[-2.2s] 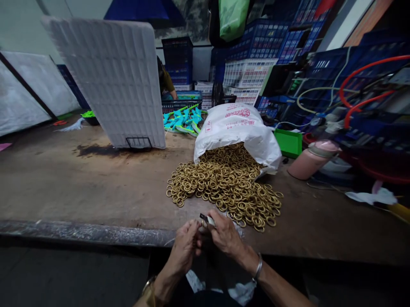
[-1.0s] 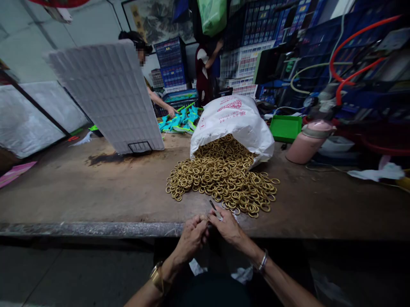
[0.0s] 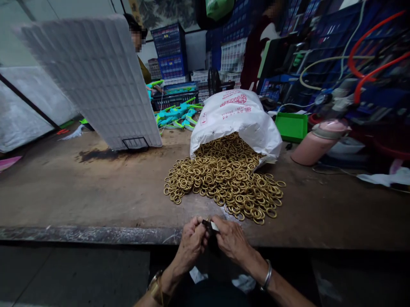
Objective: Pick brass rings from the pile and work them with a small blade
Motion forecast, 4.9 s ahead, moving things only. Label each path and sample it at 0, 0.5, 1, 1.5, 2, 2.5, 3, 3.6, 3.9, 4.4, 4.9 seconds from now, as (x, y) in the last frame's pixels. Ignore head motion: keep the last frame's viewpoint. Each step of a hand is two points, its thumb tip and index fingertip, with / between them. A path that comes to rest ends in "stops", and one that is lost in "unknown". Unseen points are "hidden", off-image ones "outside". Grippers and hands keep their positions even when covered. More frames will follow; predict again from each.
small blade with white handle: (210, 225) (208, 225) (212, 205) (213, 199) (218, 201) (213, 213) (214, 210) (208, 221) (207, 220) (209, 207) (200, 204)
handful of brass rings: hidden hidden (193, 246) (191, 240) hidden hidden hidden hidden hidden (187, 242) (187, 239)
brass ring: hidden hidden hidden hidden hidden (205, 214) (205, 217) (200, 222) (199, 223) (193, 229) (196, 228)
left hand: (207, 220)/(205, 228) (206, 221)/(204, 232) (197, 226)/(201, 237) (194, 223)/(197, 230) (202, 211)/(202, 215) (205, 213)/(207, 215) (205, 216)/(206, 224) (202, 217)/(201, 224) (202, 221)/(200, 229) (190, 221)/(194, 228) (190, 223)/(191, 224)
right hand: (223, 235)/(212, 229) (220, 232)/(212, 228) (222, 210)/(217, 205) (226, 204)/(220, 196) (222, 204)/(215, 203) (208, 212)/(208, 219) (206, 212)/(208, 223) (218, 228)/(207, 224) (219, 224)/(210, 220) (213, 211)/(210, 205) (211, 208)/(207, 199)

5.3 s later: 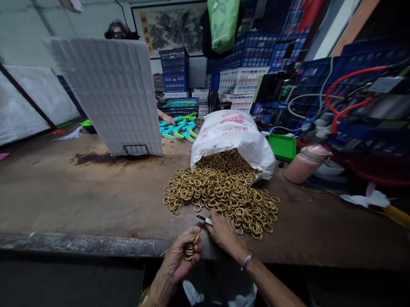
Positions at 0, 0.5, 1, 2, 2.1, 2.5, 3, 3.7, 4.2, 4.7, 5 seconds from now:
small blade with white handle: (205, 220) (210, 223) (225, 230) (216, 229) (217, 228) (217, 228) (207, 239) (206, 241) (199, 214) (194, 212) (211, 216)
handful of brass rings: (189, 250) (209, 284) hidden hidden hidden hidden hidden hidden hidden hidden hidden
brass ring: hidden hidden (214, 233) (207, 236) (207, 236) (205, 237) (200, 235) (199, 236) (197, 244) (186, 249) hidden
left hand: (194, 237)/(197, 231) (216, 271)/(218, 275) (220, 269)/(222, 272) (207, 235)/(209, 248) (206, 235)/(207, 247) (202, 236)/(203, 244) (200, 234)/(202, 242) (201, 236)/(202, 246) (197, 240)/(202, 246) (186, 233)/(188, 242) (192, 226)/(192, 227)
right hand: (210, 223)/(210, 216) (214, 225)/(213, 223) (217, 229)/(220, 233) (208, 230)/(210, 238) (209, 230)/(209, 237) (207, 230)/(207, 237) (217, 249)/(206, 244) (216, 247)/(206, 244) (207, 222)/(201, 218) (204, 216)/(199, 213) (210, 218)/(207, 221)

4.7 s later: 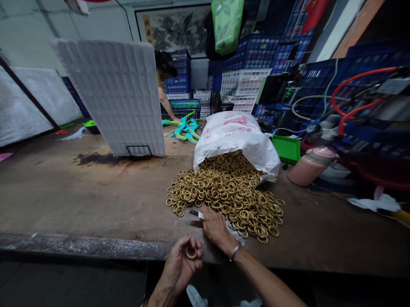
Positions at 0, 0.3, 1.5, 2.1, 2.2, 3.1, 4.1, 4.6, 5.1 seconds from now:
small blade with white handle: (197, 214) (215, 219) (202, 221) (214, 224) (215, 225) (217, 227) (216, 227) (209, 238) (208, 229)
brass ring: hidden (203, 227) hidden (205, 234) (205, 233) (206, 237) (205, 240) (203, 238) (205, 242)
left hand: (191, 236)/(193, 245) (197, 228)/(196, 229) unknown
right hand: (208, 219)/(202, 216) (214, 220)/(211, 223) (211, 227)/(207, 221) (206, 228)/(206, 233) (207, 228)/(207, 236) (207, 231)/(209, 242) (209, 232)/(210, 240) (219, 248)/(210, 244) (219, 235)/(214, 234)

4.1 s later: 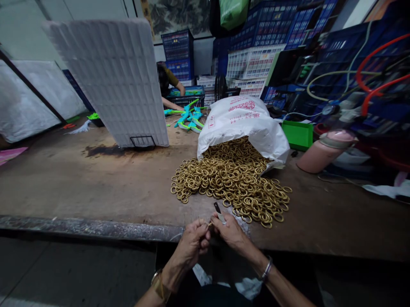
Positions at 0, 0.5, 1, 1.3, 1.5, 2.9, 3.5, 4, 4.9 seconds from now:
small blade with white handle: (219, 212) (213, 223) (212, 215) (206, 197) (204, 196) (229, 202) (222, 203) (219, 207) (213, 221)
brass ring: hidden hidden hidden hidden hidden (215, 211) (212, 212) (208, 215) (205, 220)
left hand: (208, 224)/(208, 232) (205, 220)/(205, 225) (206, 225)/(209, 235) (202, 223)/(205, 225) (199, 222)/(203, 225) (202, 209)/(205, 215) (211, 214)/(209, 219) (208, 216)/(211, 225) (209, 218)/(205, 224)
right hand: (213, 217)/(213, 225) (222, 231)/(214, 229) (223, 220)/(217, 219) (213, 201)/(211, 198) (213, 198)/(210, 197) (220, 210)/(223, 213) (212, 207)/(215, 215) (210, 212)/(213, 221) (221, 229)/(214, 225)

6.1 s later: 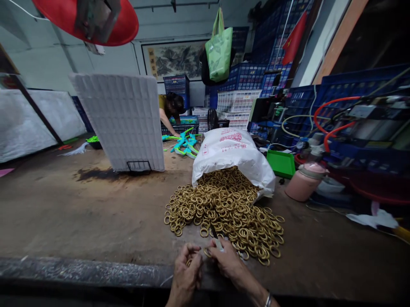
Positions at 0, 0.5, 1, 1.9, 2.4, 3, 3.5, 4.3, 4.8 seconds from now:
small blade with white handle: (217, 239) (216, 246) (216, 243) (210, 262) (209, 256) (199, 233) (205, 249) (210, 242) (209, 248)
brass ring: (208, 252) (208, 257) (207, 257) (205, 262) (206, 266) (188, 268) hidden hidden hidden
left hand: (203, 252)/(200, 253) (211, 257)/(211, 266) (209, 254)/(210, 266) (205, 258)/(201, 264) (208, 266)/(204, 278) (186, 259)/(191, 258) (193, 251)/(195, 260) (201, 260)/(203, 267) (199, 259)/(201, 270)
right hand: (210, 249)/(211, 251) (209, 249)/(212, 260) (208, 247)/(210, 261) (221, 275)/(210, 269) (220, 267)/(213, 265) (207, 238)/(205, 232) (210, 256)/(202, 251) (203, 249)/(207, 264) (203, 252)/(203, 259)

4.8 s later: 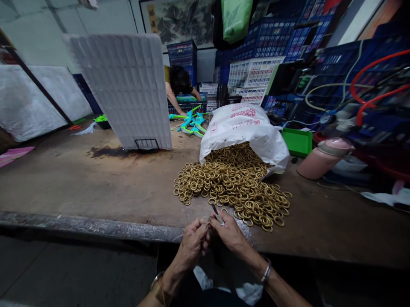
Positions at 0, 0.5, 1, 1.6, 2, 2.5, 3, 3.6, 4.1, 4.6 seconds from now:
small blade with white handle: (217, 214) (210, 225) (209, 225) (208, 202) (209, 202) (215, 214) (215, 213) (210, 222) (218, 217) (220, 211)
handful of brass rings: hidden hidden hidden (194, 243) (193, 236) hidden hidden hidden hidden (198, 235)
brass ring: (208, 223) (204, 223) (203, 223) (199, 229) hidden hidden hidden hidden hidden hidden
left hand: (207, 222)/(208, 231) (205, 221)/(204, 228) (206, 222)/(204, 229) (197, 221)/(200, 228) (197, 217)/(198, 225) (207, 217)/(206, 227) (208, 220)/(206, 228) (207, 217)/(204, 224) (207, 224)/(206, 232) (200, 218)/(203, 220)
right hand: (211, 217)/(210, 223) (220, 235)/(210, 231) (219, 234)/(210, 230) (216, 207)/(213, 199) (219, 209)/(212, 203) (210, 216)/(209, 221) (210, 216)/(209, 220) (218, 232)/(210, 228) (226, 223)/(220, 220) (225, 215)/(225, 210)

